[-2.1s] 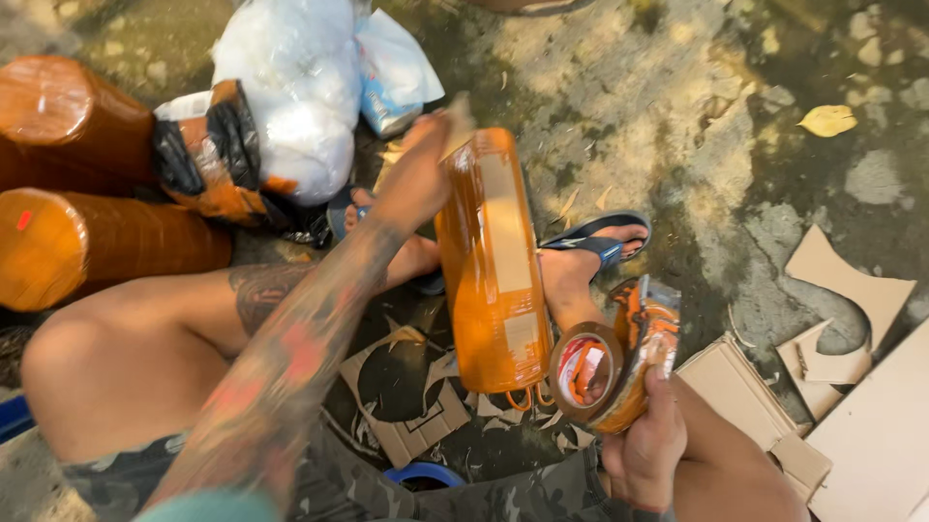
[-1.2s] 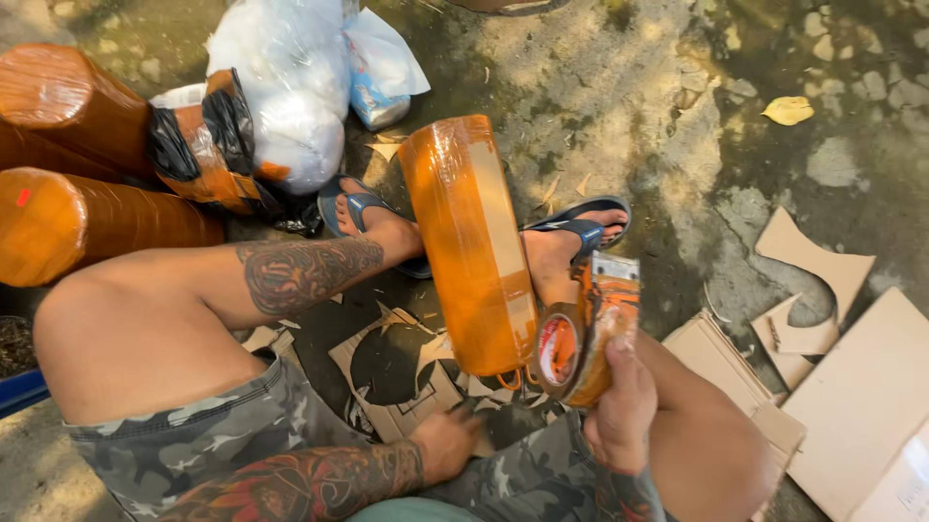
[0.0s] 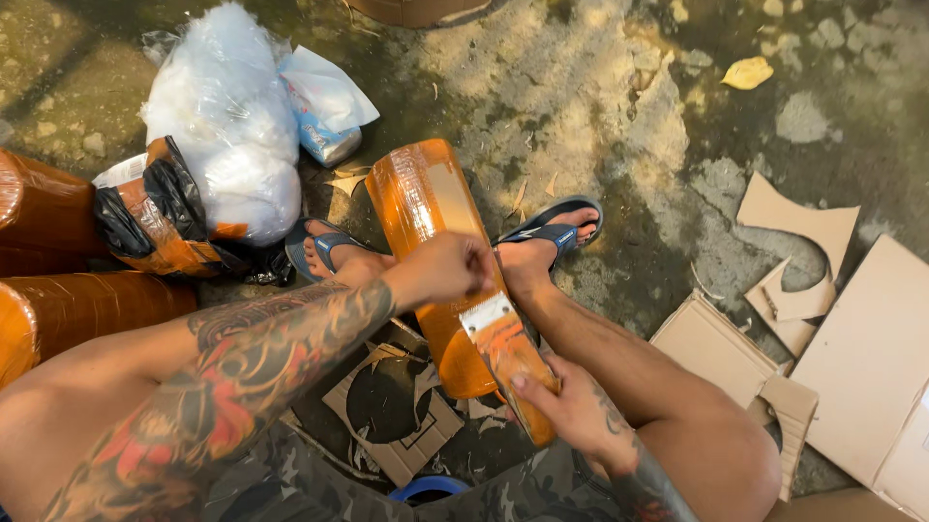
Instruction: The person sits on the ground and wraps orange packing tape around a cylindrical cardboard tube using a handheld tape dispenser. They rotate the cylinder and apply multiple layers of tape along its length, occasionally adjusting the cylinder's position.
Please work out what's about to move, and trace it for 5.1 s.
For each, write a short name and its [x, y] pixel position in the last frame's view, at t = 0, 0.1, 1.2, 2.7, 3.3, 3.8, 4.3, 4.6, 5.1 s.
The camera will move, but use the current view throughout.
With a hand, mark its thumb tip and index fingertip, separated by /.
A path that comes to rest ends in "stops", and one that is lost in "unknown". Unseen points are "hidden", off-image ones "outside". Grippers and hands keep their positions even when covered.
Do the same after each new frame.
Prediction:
orange-taped cardboard cylinder: [438, 268] [438, 268] [445, 271] [454, 271] [451, 273] [449, 276] [448, 270] [450, 261] [458, 271]
orange handheld tape dispenser: [511, 365] [506, 348] [516, 324] [508, 295] [495, 286] [497, 289] [514, 325] [555, 439] [563, 448]
left hand: [492, 284]/[486, 275] [487, 242]/[478, 225] [435, 180]/[423, 181] [448, 147]/[448, 97] [433, 146]/[434, 98] [448, 160]/[450, 130] [451, 177]/[453, 153] [452, 181]/[451, 163] [459, 184]/[451, 187]
right hand: [519, 378]/[518, 378] [514, 352]/[512, 355] [508, 350]/[539, 339] [513, 282]/[501, 290] [499, 272]/[489, 286] [500, 268]/[490, 282] [517, 303]/[510, 321] [557, 413]/[556, 453] [558, 422]/[564, 462]

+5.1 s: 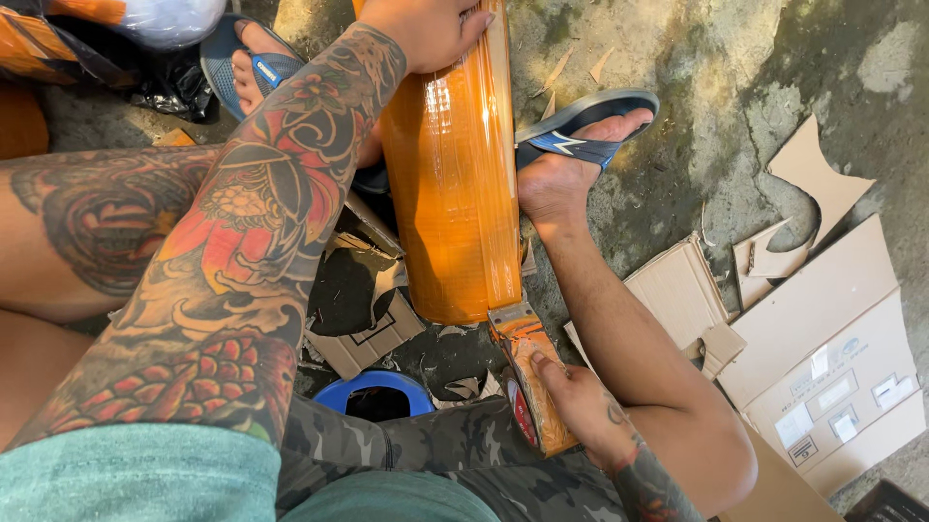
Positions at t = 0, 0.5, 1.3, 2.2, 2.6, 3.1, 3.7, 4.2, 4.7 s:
orange-taped cardboard cylinder: [451, 148] [451, 151] [440, 132] [443, 146] [441, 148] [444, 136] [449, 136] [448, 138] [445, 149]
orange handheld tape dispenser: [533, 380] [532, 374] [533, 382] [634, 276] [577, 285] [544, 249] [533, 240] [538, 250] [498, 332]
left hand: [486, 17]/[469, 17] [489, 26]/[459, 25] [503, 294]/[518, 246] [512, 265]/[456, 195] [450, 235]/[388, 164] [444, 188]/[386, 132] [500, 65]/outside [511, 134]/[484, 102] [473, 248]/[467, 252]
right hand: [536, 356]/[528, 391] [534, 342]/[526, 379] [530, 336]/[526, 368] [653, 257]/[628, 268] [622, 287]/[594, 280] [577, 245]/[548, 240] [559, 231]/[529, 239] [559, 252]/[537, 245] [495, 346]/[503, 326]

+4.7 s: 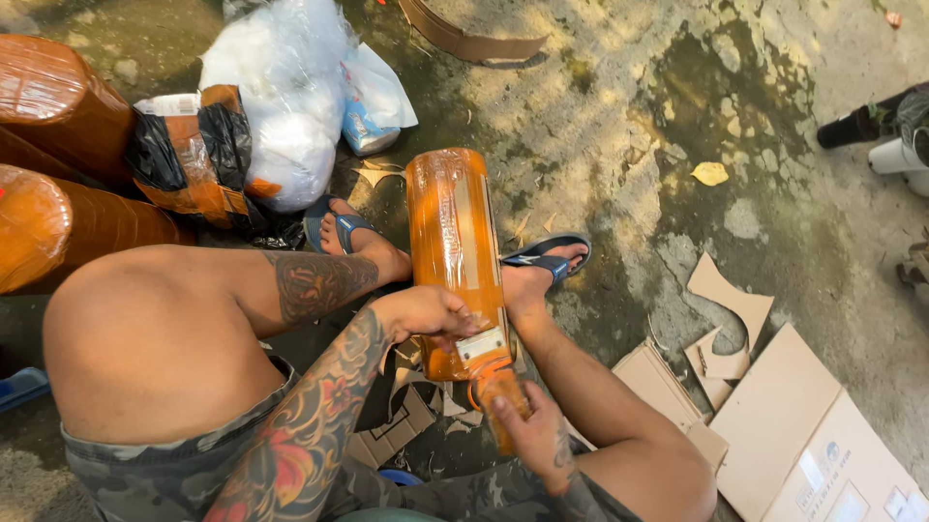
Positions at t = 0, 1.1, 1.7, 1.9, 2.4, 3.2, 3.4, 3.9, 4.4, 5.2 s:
orange handheld tape dispenser: [496, 391] [487, 307] [485, 306] [482, 312] [501, 390] [521, 438] [530, 433] [534, 451] [528, 401] [572, 422]
left hand: [475, 326]/[471, 333] [462, 166]/[453, 164] [461, 168]/[445, 153] [478, 167]/[461, 127] [500, 192]/[488, 149] [519, 222]/[494, 179] [526, 354]/[521, 314] [513, 364]/[513, 323] [505, 375]/[522, 335] [516, 374]/[520, 330]
right hand: [496, 398]/[500, 392] [490, 296]/[478, 309] [486, 297]/[476, 312] [483, 299]/[472, 316] [502, 373]/[509, 402] [516, 399]/[519, 430] [513, 389]/[514, 420] [521, 404]/[521, 430] [491, 372]/[501, 389] [505, 353]/[531, 370]

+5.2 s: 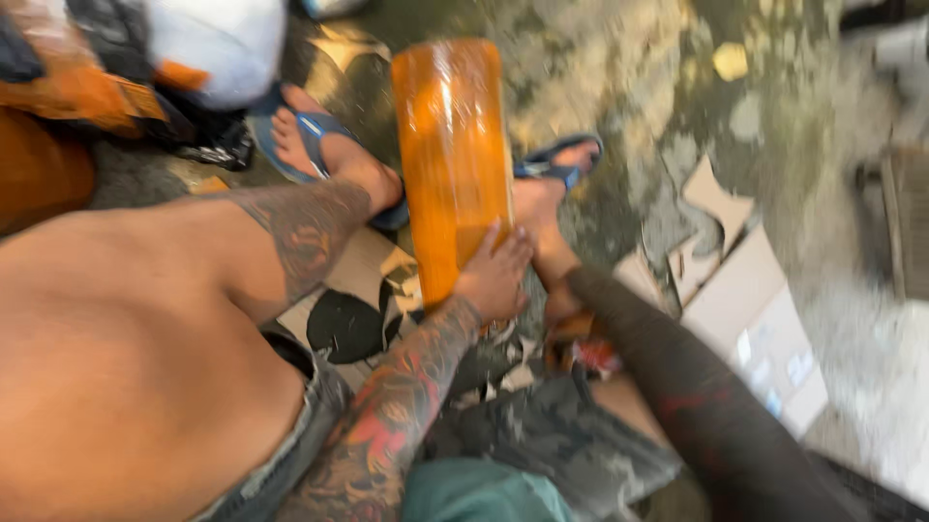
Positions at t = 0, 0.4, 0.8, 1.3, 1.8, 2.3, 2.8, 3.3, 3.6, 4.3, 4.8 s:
orange-taped cardboard cylinder: [456, 177] [456, 185] [468, 185] [466, 191] [472, 202] [448, 206] [470, 219] [470, 218] [470, 218] [451, 208] [443, 212]
orange handheld tape dispenser: [584, 348] [659, 284] [634, 308] [627, 291] [626, 280] [613, 283] [561, 282] [565, 267] [566, 257] [491, 261] [485, 255]
left hand: [522, 297]/[526, 249] [502, 299]/[507, 266] [487, 312]/[495, 270] [472, 320]/[486, 272] [501, 245]/[447, 201] [429, 228]/[380, 190] [498, 178]/[478, 183] [572, 195]/[570, 150] [543, 178]/[526, 151] [484, 64]/[468, 37] [468, 78]/outside
right hand: [513, 278]/[539, 293] [690, 258]/[662, 275] [682, 312]/[660, 300] [673, 296]/[650, 286] [671, 281]/[648, 271] [655, 278]/[629, 274] [593, 285]/[567, 273] [582, 282]/[560, 263] [573, 268]/[558, 256] [504, 243]/[487, 261] [488, 244]/[477, 264]

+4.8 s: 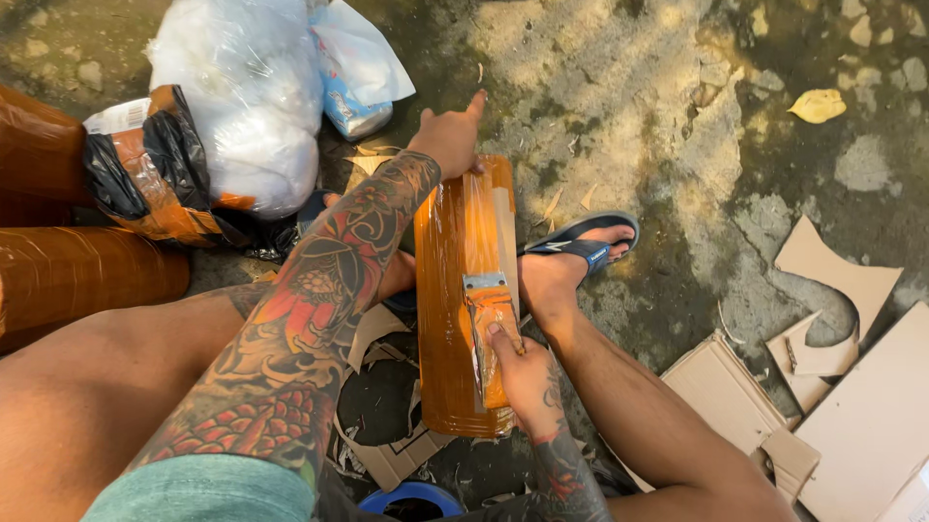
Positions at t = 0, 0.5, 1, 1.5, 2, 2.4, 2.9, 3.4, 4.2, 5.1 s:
orange handheld tape dispenser: [492, 339] [489, 336] [488, 337] [500, 325] [488, 345] [485, 351] [489, 348] [497, 353] [505, 484] [493, 472]
left hand: [482, 171]/[475, 94] [477, 174]/[471, 100] [498, 174]/[492, 132] [490, 160]/[476, 160] [489, 165]/[466, 167] [485, 173]/[458, 166] [472, 168]/[471, 158] [499, 228]/[501, 172] [501, 239]/[505, 175] [418, 443]/[482, 388]
right hand: [492, 328]/[488, 348] [489, 324]/[487, 341] [488, 324]/[486, 345] [506, 311]/[502, 328] [493, 329]/[490, 359] [488, 330]/[486, 356] [493, 321]/[479, 348] [498, 327]/[498, 357] [506, 452]/[512, 496] [484, 439]/[498, 473]

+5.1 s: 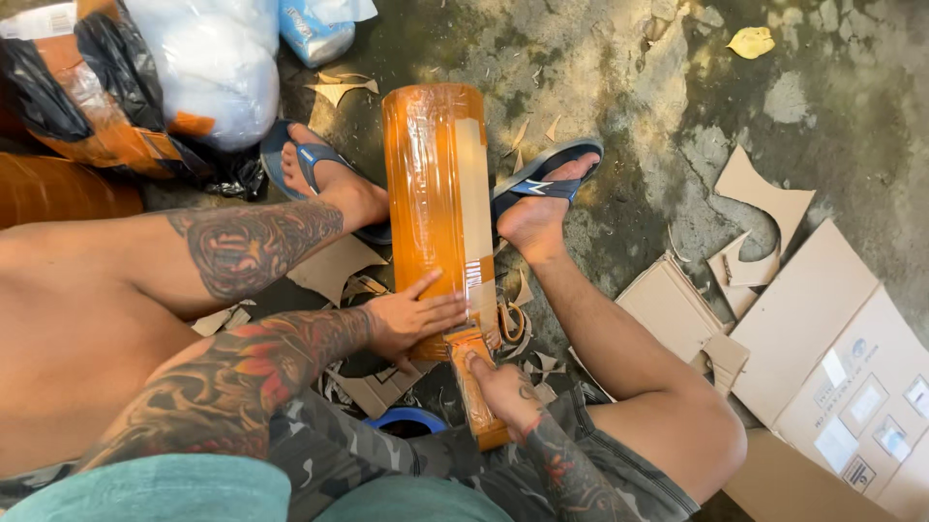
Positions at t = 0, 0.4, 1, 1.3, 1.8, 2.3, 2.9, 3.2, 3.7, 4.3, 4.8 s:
orange-taped cardboard cylinder: [440, 218] [440, 201] [440, 196] [442, 195] [465, 197] [450, 187] [446, 203] [452, 209] [454, 205] [444, 201] [444, 201]
orange handheld tape dispenser: [479, 386] [492, 369] [502, 397] [514, 404] [562, 386] [634, 372] [594, 245] [600, 243] [622, 245] [579, 237] [595, 245]
left hand: [405, 369]/[465, 311] [434, 352]/[482, 289] [429, 353]/[489, 311] [437, 358]/[493, 323] [485, 357]/[519, 338] [473, 351]/[508, 334] [473, 310]/[480, 265] [487, 184]/[412, 136] [447, 163]/[378, 134] [350, 283]/[351, 265] [406, 377]/[410, 362]
right hand: [470, 356]/[483, 389] [486, 338]/[490, 375] [499, 365]/[498, 406] [511, 371]/[505, 406] [519, 341]/[532, 361] [605, 324]/[604, 358] [614, 249]/[589, 244] [628, 246]/[594, 237] [651, 256]/[625, 239] [607, 233]/[581, 222] [627, 246]/[598, 239]

